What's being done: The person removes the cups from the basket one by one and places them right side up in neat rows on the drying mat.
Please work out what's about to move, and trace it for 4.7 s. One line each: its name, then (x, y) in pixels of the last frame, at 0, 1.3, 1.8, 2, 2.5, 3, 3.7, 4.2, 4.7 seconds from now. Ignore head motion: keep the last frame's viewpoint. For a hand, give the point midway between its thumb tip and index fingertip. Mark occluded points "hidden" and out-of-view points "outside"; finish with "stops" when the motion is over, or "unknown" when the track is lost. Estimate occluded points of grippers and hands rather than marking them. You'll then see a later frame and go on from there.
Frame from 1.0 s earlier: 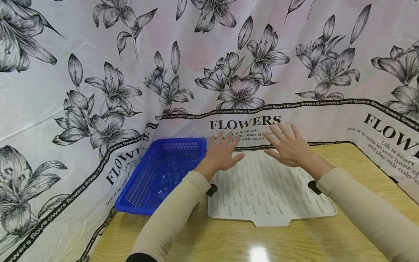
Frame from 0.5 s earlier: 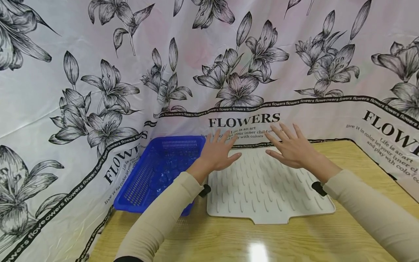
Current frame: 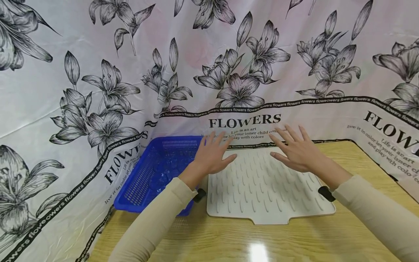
left hand: (238, 146) (218, 156) (209, 163) (206, 165) (197, 166) (192, 170) (188, 176) (188, 179) (188, 181)

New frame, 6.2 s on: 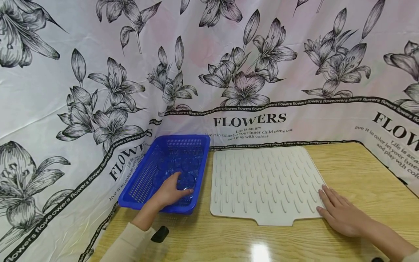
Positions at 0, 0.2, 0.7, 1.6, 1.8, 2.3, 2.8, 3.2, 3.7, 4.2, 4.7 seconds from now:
clear blue cup: (183, 188) (183, 187) (183, 185) (183, 181) (182, 179) (183, 175) (186, 170) (189, 165) (198, 160) (210, 156) (220, 154)
left hand: (189, 180) (189, 180) (189, 179) (189, 173) (188, 171) (188, 167) (192, 162) (193, 157) (203, 151) (214, 149) (222, 147)

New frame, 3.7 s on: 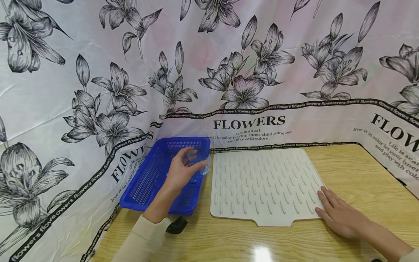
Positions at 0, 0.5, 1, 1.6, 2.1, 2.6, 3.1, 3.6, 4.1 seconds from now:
clear blue cup: (198, 162) (210, 158) (219, 156) (227, 153) (237, 152) (248, 151) (256, 151) (259, 151) (265, 153)
left hand: (202, 153) (213, 151) (221, 149) (229, 147) (240, 145) (251, 145) (260, 145) (262, 146) (267, 147)

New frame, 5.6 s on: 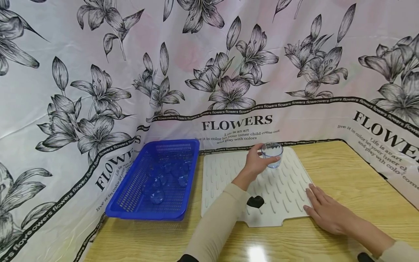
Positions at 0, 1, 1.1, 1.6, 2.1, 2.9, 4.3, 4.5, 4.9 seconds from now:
left hand: (274, 150) (279, 153) (279, 152) (279, 153) (274, 154) (267, 156) (246, 169) (242, 171) (234, 172)

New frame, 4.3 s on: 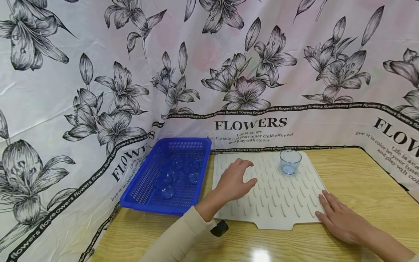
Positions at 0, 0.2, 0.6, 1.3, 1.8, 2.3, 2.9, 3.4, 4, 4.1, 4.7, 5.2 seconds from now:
left hand: (258, 171) (254, 172) (246, 172) (218, 170) (205, 171) (187, 171) (170, 173) (168, 176) (168, 180) stops

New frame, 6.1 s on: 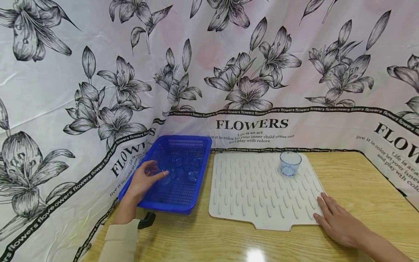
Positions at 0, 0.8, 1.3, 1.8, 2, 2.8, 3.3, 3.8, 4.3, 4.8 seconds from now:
clear blue cup: (161, 175) (167, 168) (175, 166) (185, 166) (188, 165) (202, 164) (210, 164) (219, 165) (227, 167) (236, 169)
left hand: (165, 165) (172, 159) (181, 158) (189, 157) (192, 157) (207, 158) (213, 158) (222, 159) (230, 160) (241, 163)

